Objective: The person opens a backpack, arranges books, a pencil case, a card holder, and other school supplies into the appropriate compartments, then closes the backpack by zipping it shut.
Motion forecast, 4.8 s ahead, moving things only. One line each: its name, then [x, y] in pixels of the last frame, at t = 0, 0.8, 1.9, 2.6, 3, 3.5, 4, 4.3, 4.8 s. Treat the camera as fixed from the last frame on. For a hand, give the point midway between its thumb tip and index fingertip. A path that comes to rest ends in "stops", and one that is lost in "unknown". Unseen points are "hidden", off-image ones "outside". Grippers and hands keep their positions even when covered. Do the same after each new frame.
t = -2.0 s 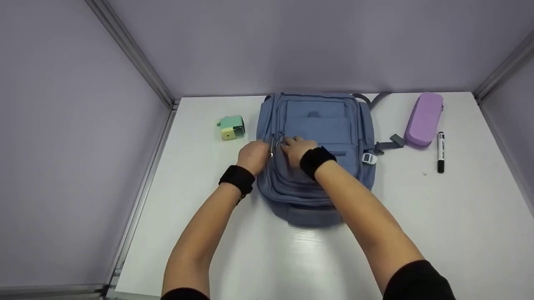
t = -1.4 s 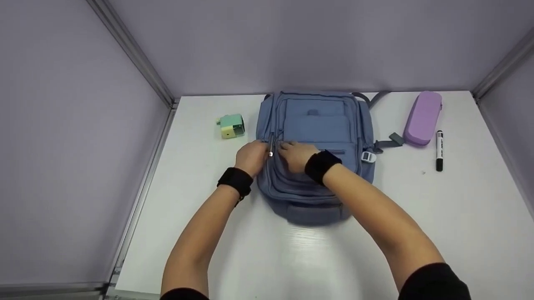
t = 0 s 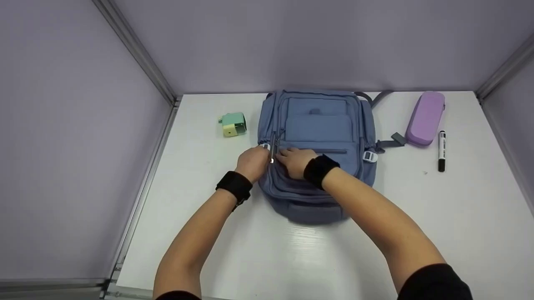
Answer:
left hand: [268, 158] [269, 169] [270, 167] [269, 167] [267, 162] [270, 176] [278, 187] [278, 185] [280, 179]
right hand: [282, 160] [281, 160] [288, 173] [288, 170] [287, 172] [287, 169] [288, 170] [292, 173] [312, 189]

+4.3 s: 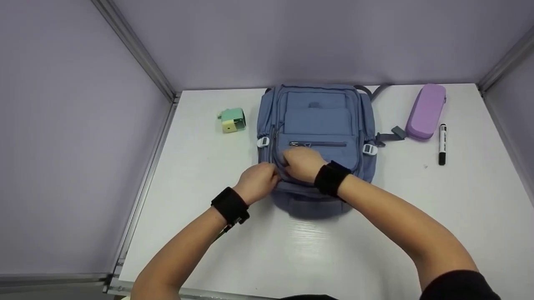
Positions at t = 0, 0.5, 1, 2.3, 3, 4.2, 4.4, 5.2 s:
left hand: [277, 177] [279, 171] [279, 170] [305, 174] [301, 174] [306, 178] [307, 178] [320, 179]
right hand: [291, 166] [311, 181] [321, 178] [315, 178] [314, 177] [336, 180] [336, 180] [340, 179]

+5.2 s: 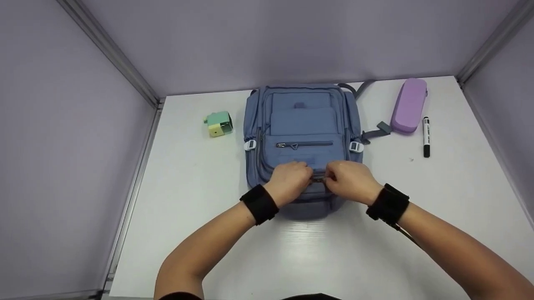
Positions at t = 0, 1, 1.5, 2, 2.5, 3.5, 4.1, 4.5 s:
left hand: [309, 179] [308, 181] [325, 177] [335, 171] [334, 170] [334, 174] stops
right hand: [328, 179] [352, 172] [351, 171] [351, 171] [354, 168] [357, 147] [355, 134] [354, 128]

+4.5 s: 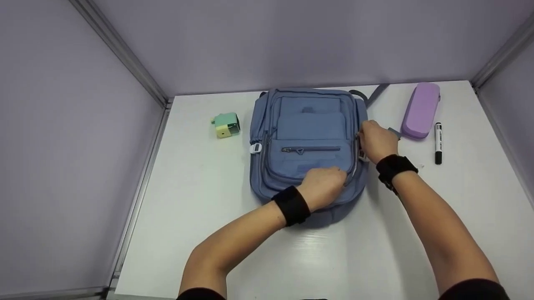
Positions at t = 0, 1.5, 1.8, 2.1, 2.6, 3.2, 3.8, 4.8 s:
purple pencil case: [421, 111] [421, 111] [421, 111] [421, 111] [420, 110] [421, 108] [420, 106] [411, 129]
left hand: [340, 184] [300, 182] [299, 165] [300, 155] [301, 147] [301, 148] [301, 148] [303, 134]
right hand: [362, 134] [363, 149] [388, 138] [410, 129] [416, 122] [417, 120] [421, 118] [428, 140]

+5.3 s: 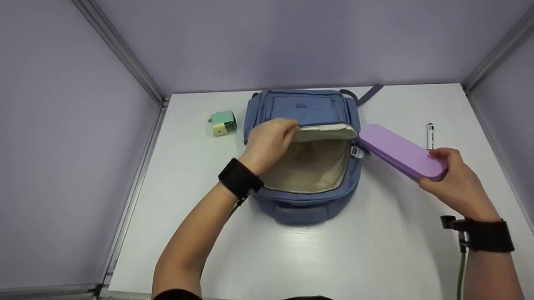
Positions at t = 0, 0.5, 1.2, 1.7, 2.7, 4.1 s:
purple pencil case: [402, 153] [362, 167] [324, 154] [327, 151] [330, 154] [330, 154]
right hand: [424, 164] [385, 177] [332, 162] [325, 157] [354, 150] unknown

